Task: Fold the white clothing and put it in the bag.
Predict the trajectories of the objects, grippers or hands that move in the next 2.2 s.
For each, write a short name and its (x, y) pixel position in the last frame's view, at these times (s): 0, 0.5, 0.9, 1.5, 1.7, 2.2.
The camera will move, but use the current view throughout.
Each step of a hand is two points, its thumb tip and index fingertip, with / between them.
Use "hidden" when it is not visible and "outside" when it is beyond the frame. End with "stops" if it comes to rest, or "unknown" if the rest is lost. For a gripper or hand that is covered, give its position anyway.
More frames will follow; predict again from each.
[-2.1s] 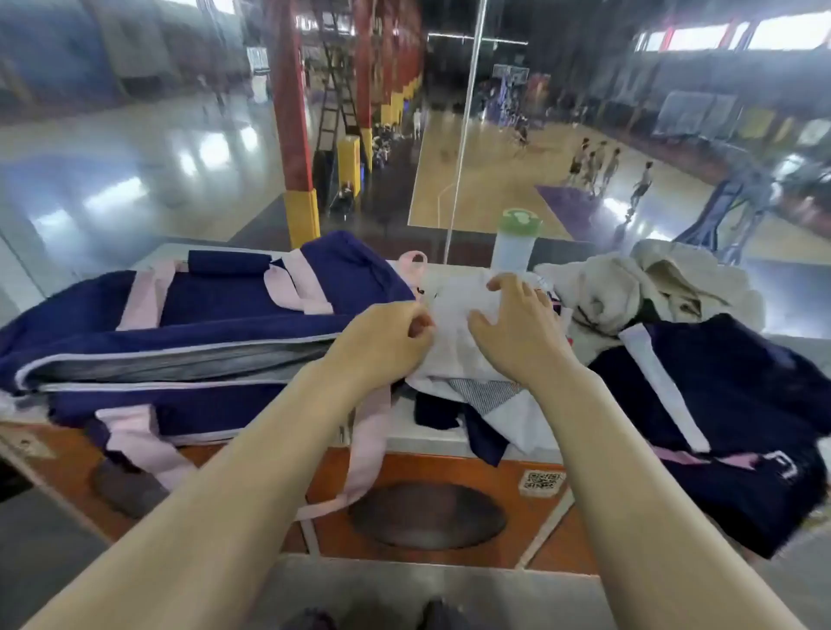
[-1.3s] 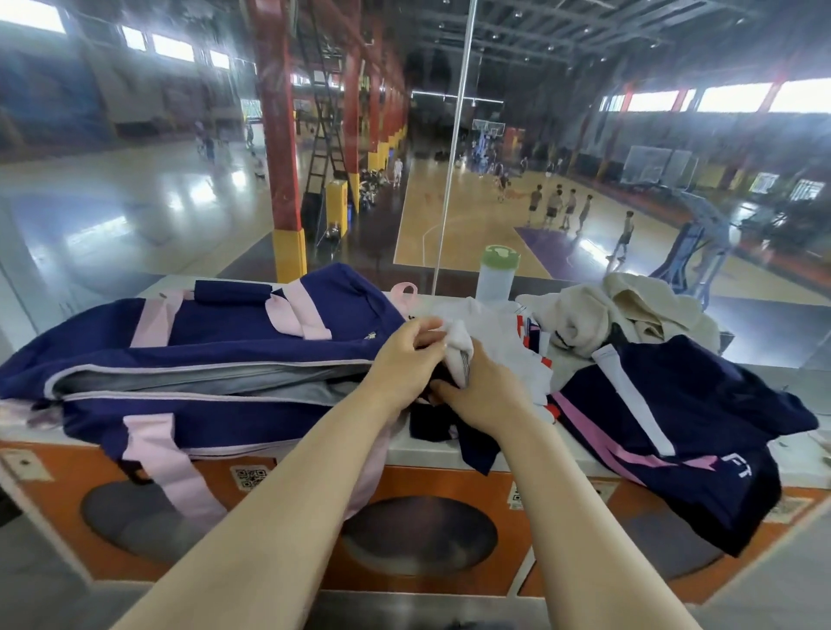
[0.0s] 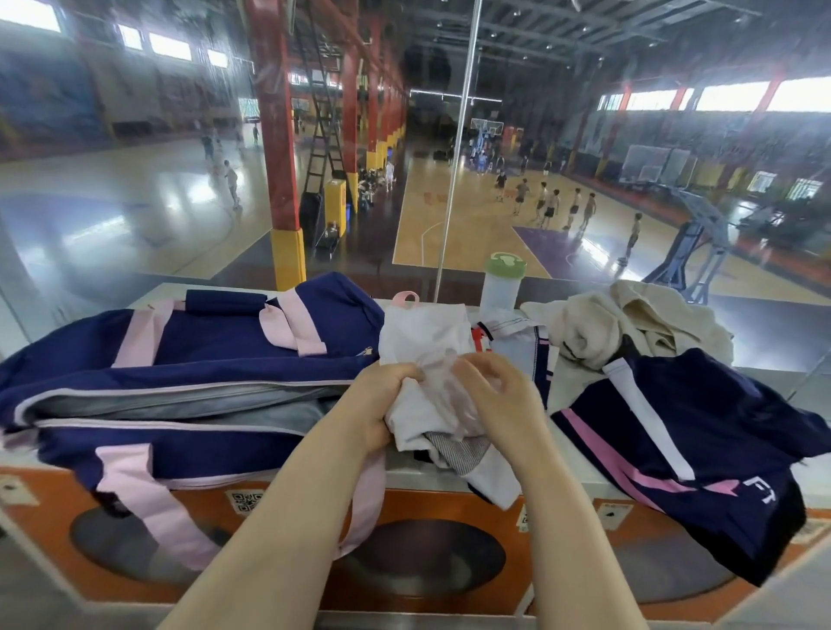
white garment with red trim: (432, 383) (440, 353) (397, 361) (331, 360) (321, 367) (300, 378)
navy duffel bag with pink straps: (195, 387) (195, 387) (195, 387) (195, 387) (195, 387) (223, 391)
left hand: (428, 381)/(434, 376) (419, 333)/(435, 329) (366, 335)/(381, 328) (339, 382)/(329, 314) (314, 372)/(327, 315) (154, 435)/(163, 382)
right hand: (460, 359)/(456, 354) (480, 321)/(467, 344) (454, 311)/(423, 323) (278, 323)/(301, 328) (305, 343)/(303, 349) (291, 347)/(298, 362)

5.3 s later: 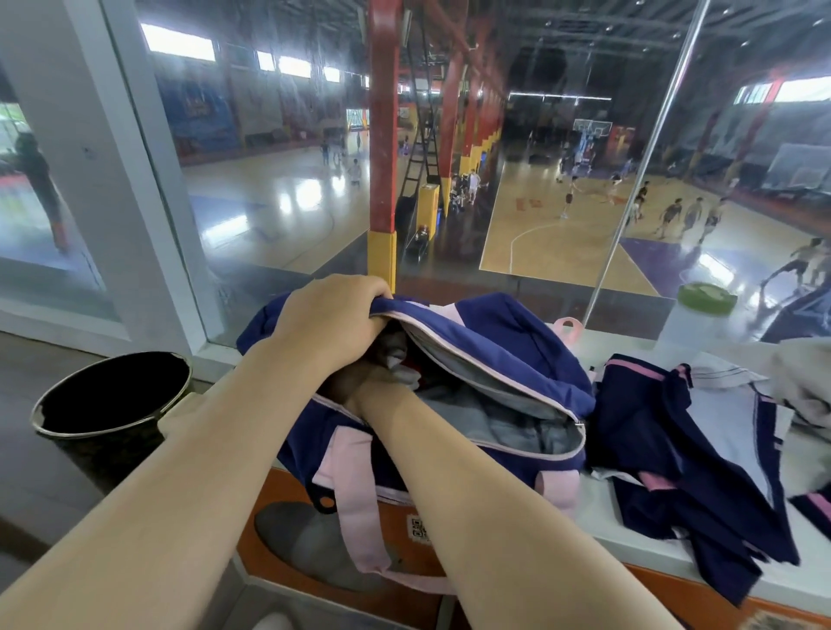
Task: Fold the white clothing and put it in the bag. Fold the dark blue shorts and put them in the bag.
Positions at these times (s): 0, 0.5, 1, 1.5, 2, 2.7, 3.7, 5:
dark blue shorts with pink and white trim: (688, 461) (688, 461) (688, 461) (687, 453) (687, 444) (713, 434) (669, 448) (597, 392)
navy duffel bag with pink straps: (422, 396) (407, 385) (382, 392) stops
left hand: (381, 304)/(390, 302) (410, 350)/(421, 311) (623, 432)/(630, 389) (615, 423)/(599, 411) (629, 433)/(606, 402) (688, 468)/(713, 411) (687, 405)/(673, 421) (563, 381)/(562, 352)
right hand: (320, 371)/(330, 348) (426, 403)/(415, 382) (678, 445)/(661, 410) (675, 432)/(688, 398) (714, 465)/(687, 417) (711, 406)/(697, 445) (709, 458)/(729, 468) (620, 391)/(623, 344)

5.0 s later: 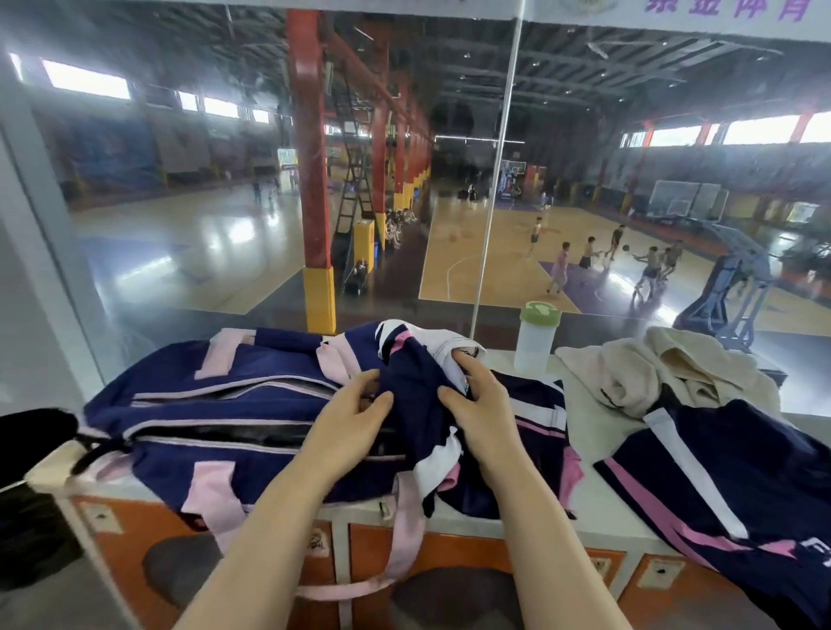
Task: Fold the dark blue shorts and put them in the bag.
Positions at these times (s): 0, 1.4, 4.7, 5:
dark blue shorts with pink and white trim: (422, 396) (333, 417) hidden hidden
navy duffel bag with pink straps: (247, 418) (257, 426) (300, 409) (300, 410)
left hand: (392, 390)/(393, 367) (206, 384)/(225, 386) (211, 318)/(241, 315) (217, 317)/(244, 317)
right hand: (441, 393)/(442, 356) (347, 392)/(351, 347) (205, 389)/(211, 377) (223, 386)/(243, 365)

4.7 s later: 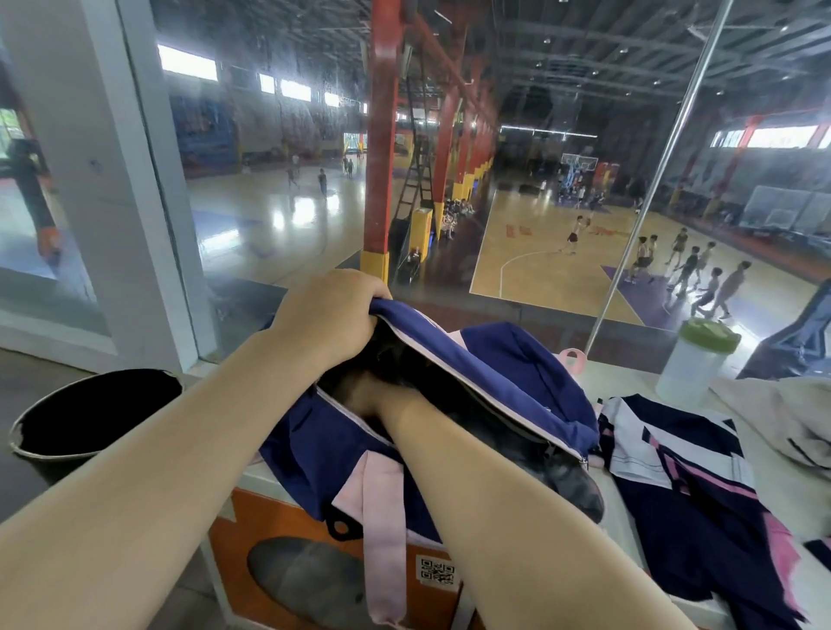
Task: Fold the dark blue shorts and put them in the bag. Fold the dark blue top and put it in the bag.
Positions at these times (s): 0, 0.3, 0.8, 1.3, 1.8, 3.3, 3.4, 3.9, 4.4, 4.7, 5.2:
dark blue top with white and pink panels: (695, 500) (695, 500) (695, 500) (695, 500) (695, 500) (689, 469) (690, 468) (691, 502) (676, 522) (675, 526) (699, 541)
navy duffel bag with pink straps: (435, 416) (435, 417) (429, 422) (420, 415) (397, 418) stops
left hand: (362, 303)/(390, 303) (368, 303)/(392, 305) (365, 320)/(388, 315) (426, 370)/(443, 328) (641, 444)/(635, 392) (645, 520)/(654, 480) (649, 509)/(652, 469) (671, 441)/(673, 471) (660, 500)/(624, 445) (665, 508)/(642, 444) (634, 461)/(693, 466)
right hand: (335, 379)/(335, 365) (349, 376)/(364, 355) (369, 389)/(381, 387) (461, 439)/(448, 432) (690, 475)/(670, 448) (694, 522)/(700, 498) (702, 515)/(705, 502) (720, 523)/(731, 543) (766, 507)/(785, 541) (712, 507)/(708, 524) (688, 492)/(712, 518)

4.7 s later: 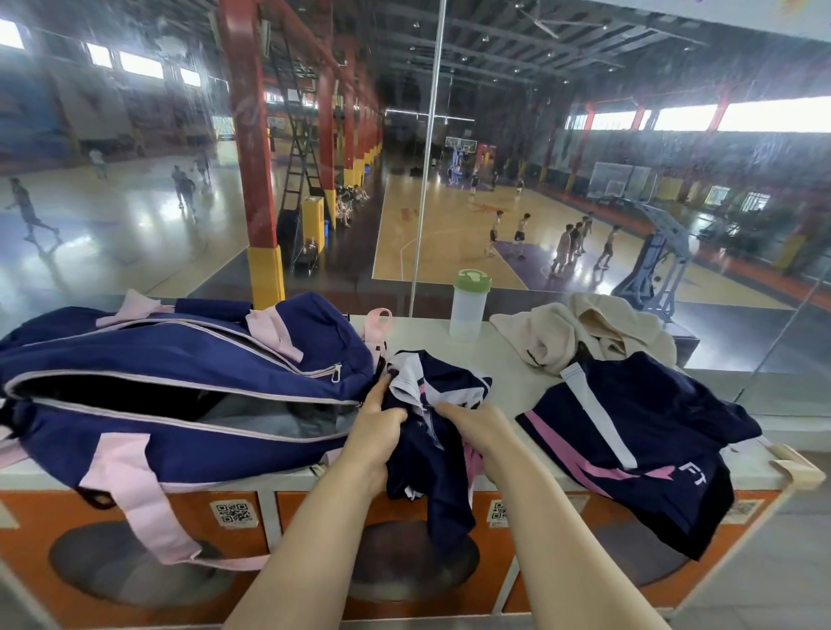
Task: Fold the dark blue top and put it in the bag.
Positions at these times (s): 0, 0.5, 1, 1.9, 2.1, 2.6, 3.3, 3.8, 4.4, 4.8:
dark blue top with white and pink panels: (431, 429) (435, 433) (418, 420) (276, 422) (279, 412) (280, 422) (227, 402) (211, 403) (189, 372) (161, 361)
navy duffel bag with pink straps: (182, 392) (182, 392) (182, 392) (188, 400) (192, 399) (211, 391) (207, 383) (197, 375) stops
left hand: (403, 414)/(396, 372) (375, 384)/(420, 379) (349, 378)/(357, 351) (128, 352)/(144, 350) (128, 346)/(135, 353) (122, 299)/(151, 298) (129, 278)/(158, 279) (134, 268)/(159, 268) (127, 269)/(153, 268) (117, 263)/(145, 263)
right hand: (434, 406)/(446, 420) (403, 396)/(428, 412) (420, 381)/(427, 391) (269, 380)/(281, 390) (273, 374)/(289, 380) (268, 386)/(288, 392) (216, 335)/(211, 350) (150, 312)/(164, 295) (192, 336)/(204, 331) (172, 327)/(177, 313)

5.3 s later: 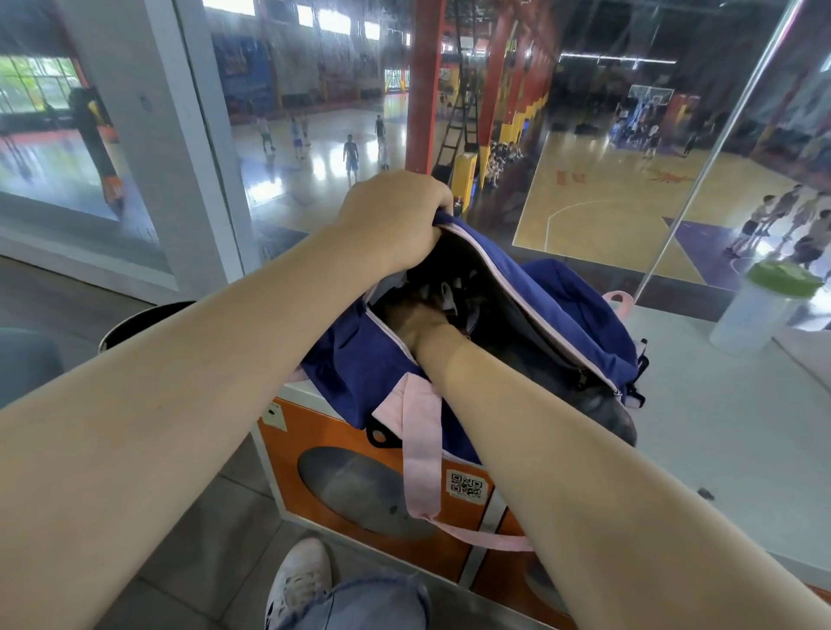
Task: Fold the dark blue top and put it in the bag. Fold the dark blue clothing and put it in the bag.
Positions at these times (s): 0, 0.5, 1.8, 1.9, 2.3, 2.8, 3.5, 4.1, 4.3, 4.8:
left hand: (424, 213)/(448, 216) (416, 224)/(443, 225) (709, 337)/(686, 303) (774, 368)/(742, 335) outside outside outside outside outside outside
right hand: (372, 308)/(378, 295) (395, 298)/(407, 300) (684, 402)/(660, 375) (758, 428)/(736, 396) outside outside outside outside outside outside

